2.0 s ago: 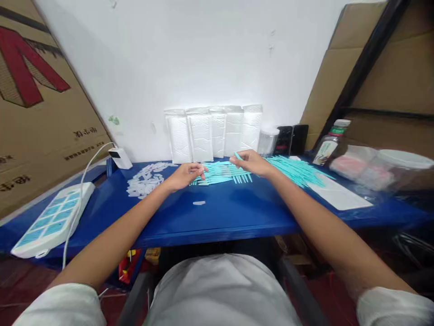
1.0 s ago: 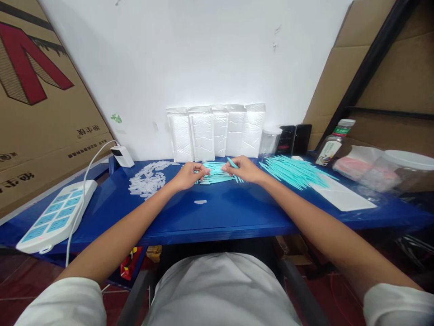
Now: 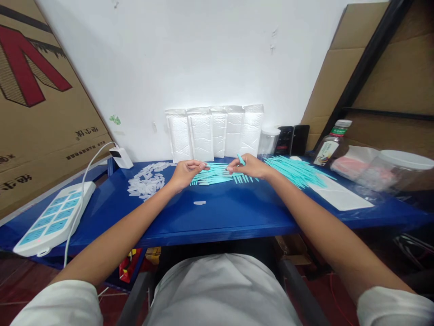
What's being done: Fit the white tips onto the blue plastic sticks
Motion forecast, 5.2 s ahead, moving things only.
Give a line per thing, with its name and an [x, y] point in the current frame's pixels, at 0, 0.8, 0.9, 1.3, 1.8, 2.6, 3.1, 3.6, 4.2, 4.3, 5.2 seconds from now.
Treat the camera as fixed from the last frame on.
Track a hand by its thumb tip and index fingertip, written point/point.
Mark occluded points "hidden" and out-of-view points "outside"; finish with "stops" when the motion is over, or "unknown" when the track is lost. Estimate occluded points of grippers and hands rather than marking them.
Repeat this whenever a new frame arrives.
blue plastic stick: [241, 160] [258, 154] [257, 155] [256, 160] [254, 159] [247, 166] [244, 165] [232, 163] [229, 169] [227, 170] [222, 174]
small white tip: [199, 203] [199, 203] [199, 203] [199, 203] [200, 203] [205, 190] [208, 184] [205, 174] [206, 173] [207, 173] [209, 175]
left hand: [207, 166]/[207, 166] [210, 178]/[205, 182] [210, 179]/[204, 184] [211, 183]/[206, 186] [202, 204]/[201, 198] [208, 193]/[201, 195] [212, 185]/[209, 188] [210, 175]/[208, 176] [210, 175]/[209, 175] [210, 174]/[209, 176] [211, 179]/[211, 179]
right hand: [229, 171]/[228, 173] [245, 168]/[245, 165] [246, 171]/[246, 168] [249, 177]/[251, 174] [247, 172]/[250, 170] [241, 179]/[247, 176] [238, 175]/[244, 174] [229, 167]/[227, 174] [224, 172]/[228, 174] [224, 170]/[228, 176] [221, 178]/[217, 175]

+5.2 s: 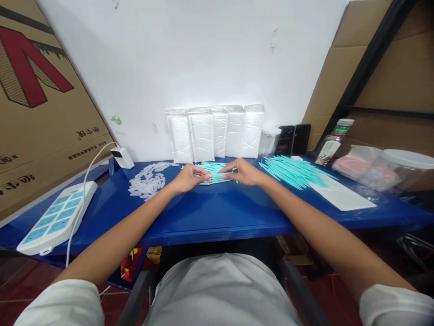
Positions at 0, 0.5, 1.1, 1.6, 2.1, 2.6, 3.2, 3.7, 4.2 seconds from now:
blue plastic stick: [222, 174] [221, 166] [244, 164] [245, 166] hidden hidden hidden hidden hidden
blue plastic stick: hidden hidden hidden hidden hidden hidden [277, 157] [259, 145] [231, 165]
handful of white tips: hidden hidden hidden hidden hidden [158, 171] [161, 172] [165, 168] [198, 167]
left hand: [212, 178]/[211, 179] [211, 168]/[210, 168] [196, 166]/[202, 167] [185, 161]/[186, 166] [160, 160]/[151, 165] [167, 170]/[156, 173] [173, 172]/[162, 176] [174, 170]/[163, 173] [203, 165]/[201, 167]
right hand: [221, 177]/[217, 174] [222, 170]/[221, 171] [246, 164]/[249, 167] [247, 166]/[248, 165] [266, 155]/[276, 153] [266, 167]/[279, 157] [278, 161]/[277, 159] [255, 147]/[252, 146] [227, 167]/[230, 167]

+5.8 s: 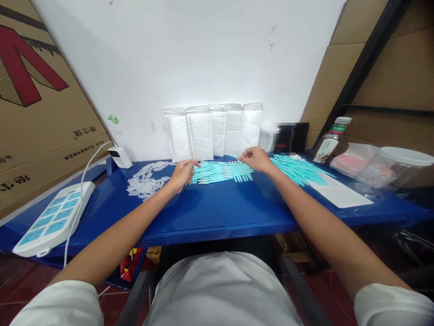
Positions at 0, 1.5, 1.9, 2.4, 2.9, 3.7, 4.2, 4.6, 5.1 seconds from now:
blue plastic stick: hidden hidden [272, 155] [226, 164] [220, 171] [219, 173] [221, 168] [240, 158] [239, 163]
handful of white tips: [192, 169] [193, 172] [197, 175] [199, 173] [202, 177] [204, 178] [204, 173] [195, 174] [198, 172]
left hand: [199, 160]/[199, 167] [198, 167]/[198, 171] [205, 169]/[206, 175] [206, 165]/[201, 179] [209, 172]/[207, 181] [212, 172]/[208, 185] [210, 167]/[210, 180] [199, 173]/[199, 174] [208, 171]/[209, 172]
right hand: [238, 159]/[242, 161] [269, 169]/[275, 163] [267, 159]/[273, 159] [230, 167]/[228, 169] [226, 171]/[223, 170] [225, 174]/[222, 173] [226, 168]/[224, 167] [242, 160]/[246, 163] [240, 165]/[244, 167]

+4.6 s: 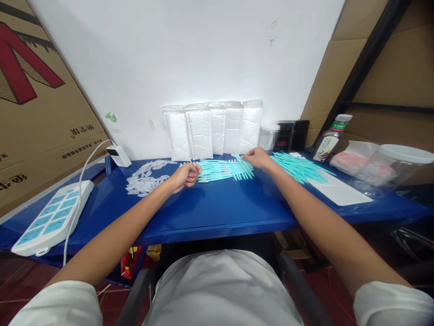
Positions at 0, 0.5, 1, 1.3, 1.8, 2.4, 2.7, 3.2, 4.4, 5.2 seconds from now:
blue plastic stick: hidden hidden hidden hidden [264, 167] [251, 153] [242, 156] [235, 160] [232, 160] [225, 167]
left hand: [198, 172]/[198, 172] [207, 170]/[208, 170] [208, 168]/[203, 173] [207, 168]/[202, 173] [207, 170]/[205, 169] [208, 172]/[206, 181] [207, 170]/[205, 178] [209, 172]/[207, 178] [208, 172]/[207, 179] [211, 175]/[209, 182]
right hand: [241, 158]/[245, 162] [239, 163]/[244, 165] [238, 163]/[244, 166] [258, 155]/[263, 155] [261, 172]/[264, 166] [255, 161]/[256, 163] [235, 163]/[237, 163] [231, 167]/[231, 167] [231, 166]/[231, 162] [223, 171]/[223, 169]

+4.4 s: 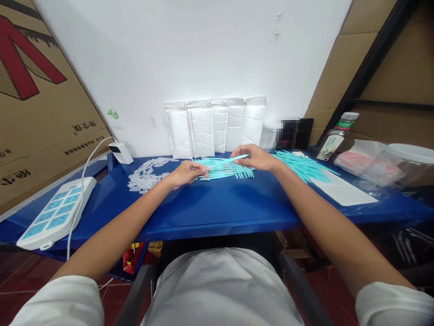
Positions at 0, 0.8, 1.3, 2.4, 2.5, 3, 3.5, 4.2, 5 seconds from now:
blue plastic stick: [234, 158] [227, 165] [239, 157] [237, 165] [237, 165] hidden hidden hidden hidden
blue plastic stick: hidden hidden hidden hidden hidden [266, 161] [262, 158] [228, 163] [221, 170]
left hand: [210, 170]/[208, 177] [213, 173]/[211, 180] [197, 163]/[204, 166] [205, 170]/[206, 168] [205, 169]/[206, 168] [204, 169]/[206, 168] [204, 163]/[204, 172] [209, 168]/[206, 173] [210, 172]/[210, 174]
right hand: [233, 164]/[233, 160] [225, 170]/[224, 168] [243, 156]/[245, 160] [237, 164]/[240, 163] [235, 162]/[239, 163] [266, 163]/[270, 156] [264, 162]/[267, 159] [227, 167]/[227, 168] [223, 172]/[224, 172]

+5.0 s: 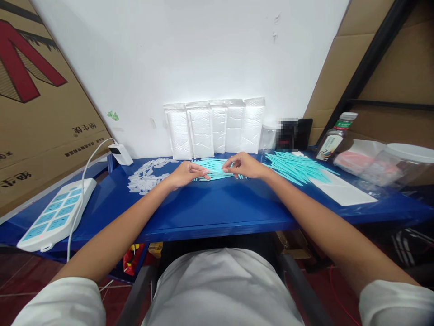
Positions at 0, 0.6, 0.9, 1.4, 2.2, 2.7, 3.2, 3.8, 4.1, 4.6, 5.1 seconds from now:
blue plastic stick: [220, 170] [225, 163] [240, 157] [235, 165] hidden hidden hidden hidden hidden hidden hidden
blue plastic stick: hidden hidden hidden hidden [264, 166] [259, 147] [230, 159] [222, 167] [219, 170] [228, 159] [251, 156]
handful of white tips: [202, 171] [199, 166] [188, 166] [191, 167] [192, 167] [194, 168] [198, 168] [201, 170] [203, 172] [197, 164] [195, 163]
left hand: [210, 173]/[210, 175] [207, 164]/[206, 166] [196, 161]/[197, 162] [200, 164]/[200, 164] [199, 161]/[201, 162] [199, 164]/[203, 168] [207, 168]/[203, 172] [209, 171]/[208, 174] [211, 174]/[210, 178] [202, 163]/[205, 164] [201, 163]/[202, 159]
right hand: [223, 173]/[224, 172] [228, 161]/[228, 163] [240, 154]/[239, 154] [231, 170]/[236, 167] [267, 169]/[269, 167] [261, 151]/[261, 151] [229, 162]/[230, 159] [225, 170]/[225, 170] [222, 174]/[222, 173] [232, 159]/[229, 161] [259, 160]/[256, 160]

